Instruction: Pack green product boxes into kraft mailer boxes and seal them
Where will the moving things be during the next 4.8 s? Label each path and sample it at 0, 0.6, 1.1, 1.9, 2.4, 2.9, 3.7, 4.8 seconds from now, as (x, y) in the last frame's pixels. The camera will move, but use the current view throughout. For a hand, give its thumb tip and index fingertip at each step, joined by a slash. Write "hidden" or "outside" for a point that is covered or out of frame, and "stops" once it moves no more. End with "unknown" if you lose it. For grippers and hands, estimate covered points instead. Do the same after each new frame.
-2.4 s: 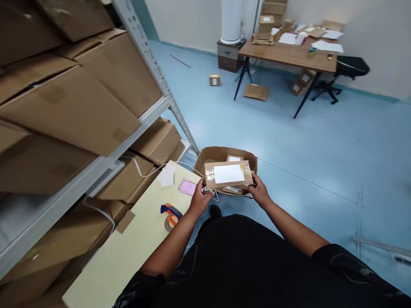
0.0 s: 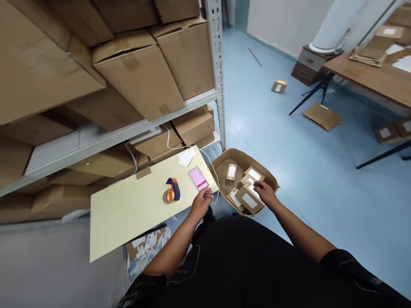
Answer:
left hand: (213, 196)/(212, 190) (192, 238)/(188, 230) outside/(142, 306) outside outside outside outside outside
right hand: (254, 188)/(253, 184) (231, 199)/(228, 195) (189, 240)/(188, 231) outside outside outside unknown

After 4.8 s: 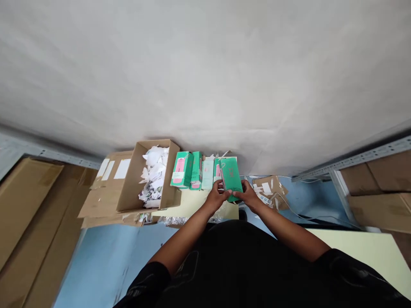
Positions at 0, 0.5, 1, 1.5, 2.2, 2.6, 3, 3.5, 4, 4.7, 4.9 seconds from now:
green product box: (231, 178) (227, 198) (252, 230) outside outside outside outside outside outside outside outside
left hand: (230, 191)/(223, 182) (220, 206)/(224, 200) (242, 242)/(243, 222) outside outside outside outside outside outside outside outside
right hand: (233, 192)/(238, 185) (234, 203)/(228, 200) (258, 236)/(248, 224) outside outside outside outside outside outside outside outside

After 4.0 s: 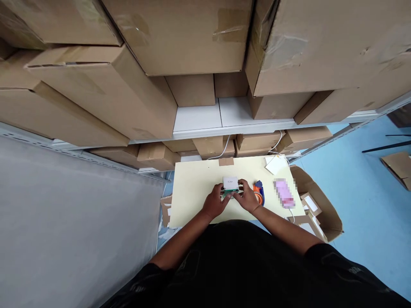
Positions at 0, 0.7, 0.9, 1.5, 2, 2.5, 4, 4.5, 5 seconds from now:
green product box: (231, 187) (229, 187) (230, 188) (230, 189) (223, 190) (226, 193) (217, 160) stops
pale blue tumbler: hidden (230, 189) (230, 189) (230, 192) (223, 192) (224, 191) (231, 177) (229, 173) (225, 172)
left hand: (228, 196)/(226, 185) (227, 195)/(228, 189) (229, 196)/(228, 190) (227, 199)/(227, 187) (221, 199)/(218, 191) (220, 198)/(218, 189) (224, 178)/(218, 168) (228, 185)/(222, 172) (230, 183)/(223, 171)
right hand: (233, 193)/(236, 181) (231, 193)/(231, 182) (231, 196)/(232, 181) (231, 202)/(229, 182) (226, 202)/(223, 182) (229, 202)/(225, 183) (231, 188)/(231, 175) (238, 174)/(234, 171) (239, 176)/(236, 169)

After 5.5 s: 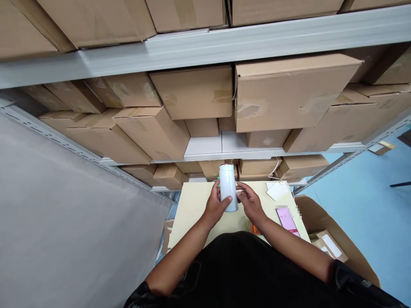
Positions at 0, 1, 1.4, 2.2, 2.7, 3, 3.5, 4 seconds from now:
pale blue tumbler: (228, 188) (233, 190) (229, 191) (224, 192) (222, 192) (221, 193) (222, 194) (222, 198)
left hand: (232, 196)/(223, 181) (235, 197)/(228, 184) (227, 198)/(224, 186) (222, 200)/(219, 186) (220, 199)/(219, 188) (221, 200)/(219, 189) (221, 200)/(218, 189) (215, 193)/(216, 189)
right hand: (238, 192)/(236, 183) (241, 195)/(236, 188) (234, 195)/(231, 189) (232, 193)/(230, 187) (231, 194)/(229, 187) (228, 196)/(227, 188) (226, 194)/(226, 187) (225, 190)/(226, 186)

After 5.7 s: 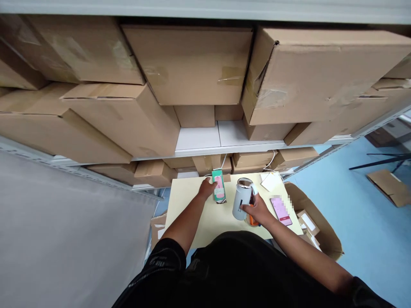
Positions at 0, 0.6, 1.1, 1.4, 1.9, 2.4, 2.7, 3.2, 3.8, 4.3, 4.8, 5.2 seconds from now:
green product box: (219, 187) (224, 193) (225, 204) (225, 200) (228, 202) stops
pale blue tumbler: (242, 200) (253, 192) (241, 178) (232, 181) (235, 195) (232, 199) (230, 203) stops
left hand: (217, 182)/(212, 179) (220, 184)/(218, 179) (222, 199)/(223, 195) (223, 203)/(224, 202) (223, 209)/(227, 207) (225, 206)/(226, 199) (224, 208)/(224, 201) (223, 203)/(221, 197) (223, 198)/(224, 195) stops
right hand: (241, 205)/(243, 191) (251, 200)/(253, 190) (239, 185)/(244, 178) (230, 187)/(234, 181) (233, 203)/(233, 190) (235, 207)/(233, 194) (235, 212)/(234, 195) (235, 212)/(234, 189) (234, 214)/(233, 191) (233, 206)/(230, 193) (234, 213)/(233, 193) (233, 208)/(234, 194)

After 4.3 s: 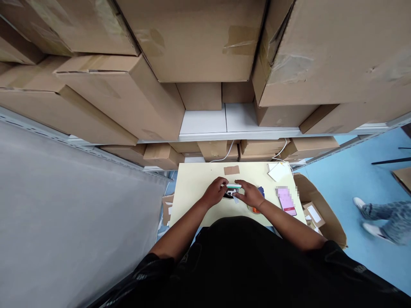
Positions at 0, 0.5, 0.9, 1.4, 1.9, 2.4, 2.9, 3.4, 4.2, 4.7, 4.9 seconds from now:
green product box: (232, 190) (232, 190) (233, 190) (234, 191) (235, 191) (234, 190) (233, 191) (232, 193) (190, 170) (191, 167) (189, 166)
left hand: (226, 185)/(229, 184) (225, 182)/(227, 182) (226, 185)/(229, 184) (226, 186)/(229, 186) (231, 196)/(231, 186) (229, 196)/(231, 189) (226, 198)/(230, 191) (228, 206)/(224, 191) (187, 180)/(184, 171) (186, 178)/(183, 169) (185, 181)/(182, 173)
right hand: (235, 193)/(234, 181) (236, 200)/(237, 181) (235, 195)/(238, 182) (239, 196)/(238, 185) (237, 197)/(238, 182) (238, 197)/(235, 183) (237, 196)/(234, 183) (235, 205)/(235, 192) (192, 181)/(194, 170) (192, 177)/(195, 168) (194, 180)/(197, 170)

